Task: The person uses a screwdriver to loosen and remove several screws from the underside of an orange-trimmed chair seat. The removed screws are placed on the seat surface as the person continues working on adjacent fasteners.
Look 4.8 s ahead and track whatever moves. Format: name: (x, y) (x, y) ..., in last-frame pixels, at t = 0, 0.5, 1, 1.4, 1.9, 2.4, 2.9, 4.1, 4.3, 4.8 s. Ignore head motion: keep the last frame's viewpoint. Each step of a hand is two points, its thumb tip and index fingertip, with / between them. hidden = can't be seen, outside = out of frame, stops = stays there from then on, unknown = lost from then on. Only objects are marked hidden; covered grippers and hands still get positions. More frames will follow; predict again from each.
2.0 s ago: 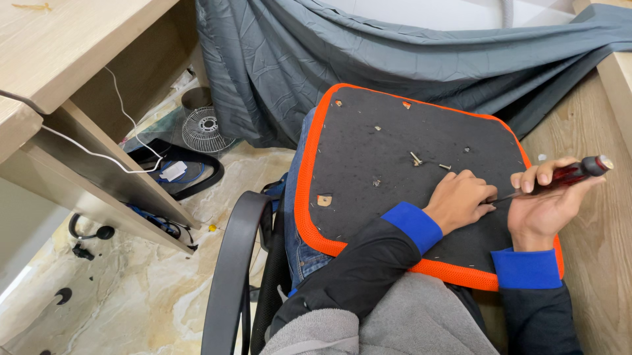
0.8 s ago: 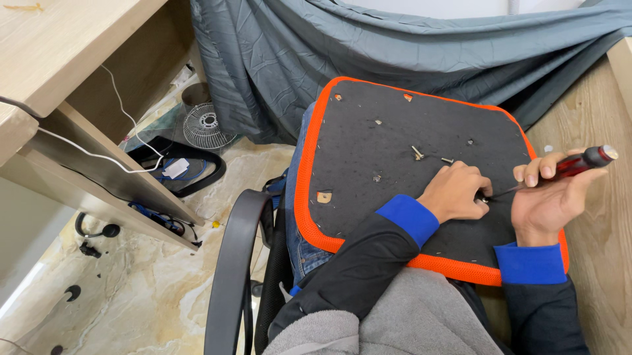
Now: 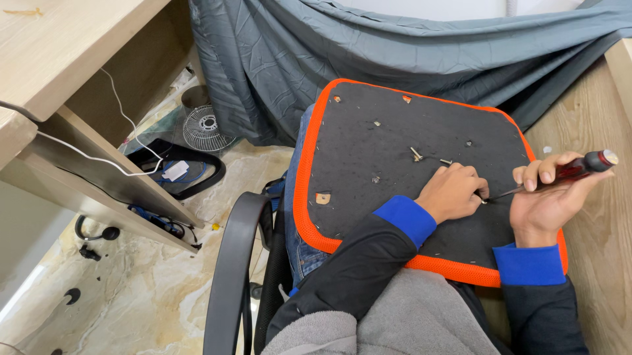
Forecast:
red and black screwdriver: (565, 172) (566, 171) (564, 169) (566, 173) (569, 171) (567, 172) (569, 171) (571, 171) (597, 171) (561, 186)
left hand: (472, 197)/(483, 197) (483, 207)/(482, 198) (483, 205)/(483, 196) (484, 205)/(483, 197) (485, 206)/(484, 197) (491, 211)/(481, 196) (491, 204)/(483, 189) (485, 198)/(481, 187) (481, 205)/(479, 181) (358, 140)/(324, 108)
right hand: (611, 182)/(557, 171) (608, 184)/(563, 170) (609, 180)/(560, 165) (607, 182)/(557, 172) (611, 184)/(565, 170) (611, 183)/(560, 171) (608, 186)/(566, 167) (588, 177)/(580, 157) (602, 158)/(600, 147) (542, 183)/(539, 196)

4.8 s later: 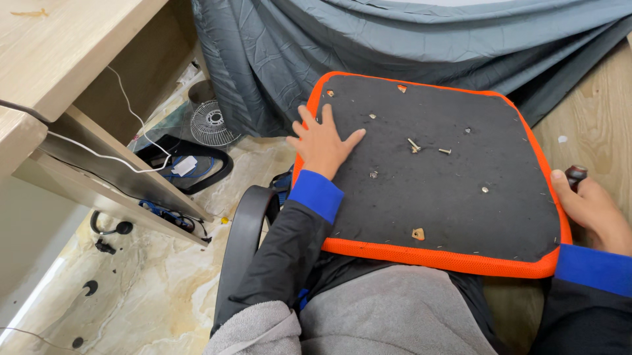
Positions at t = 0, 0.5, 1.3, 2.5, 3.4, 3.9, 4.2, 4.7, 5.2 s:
red and black screwdriver: (575, 177) (565, 184) (559, 164) (573, 169) (566, 173) (551, 167) (560, 166) (564, 168) (565, 164)
left hand: (362, 134)/(326, 103) (342, 124)/(311, 95) (484, 197)/(484, 185) (476, 196)/(479, 189) (472, 193)/(487, 187) stops
right hand: (554, 174)/(551, 187) (543, 184)/(545, 200) (620, 158)/(561, 163) outside/(589, 146) outside/(572, 166) (607, 169)/(564, 153) (623, 180)/(563, 161) (621, 174)/(561, 171) (620, 173)/(565, 162)

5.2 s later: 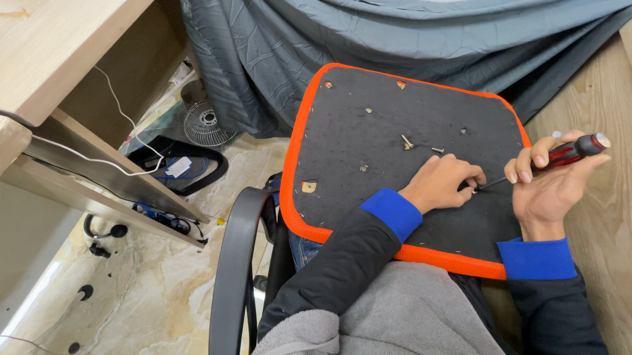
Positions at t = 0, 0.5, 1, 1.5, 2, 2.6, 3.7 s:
red and black screwdriver: (555, 159) (542, 156) (486, 179) (482, 132) (415, 129) (415, 133) (413, 134)
left hand: (468, 191)/(481, 184) (432, 163)/(436, 139) (354, 145)/(315, 113) (368, 160)/(325, 119) (370, 175)/(372, 163) (371, 168)/(375, 160) (373, 168)/(373, 162)
right hand: (609, 167)/(555, 156) (556, 156)/(534, 154) (464, 175)/(486, 161) (492, 126)/(488, 113) (432, 114)/(449, 98) (433, 119)/(449, 103) (397, 139)/(438, 101)

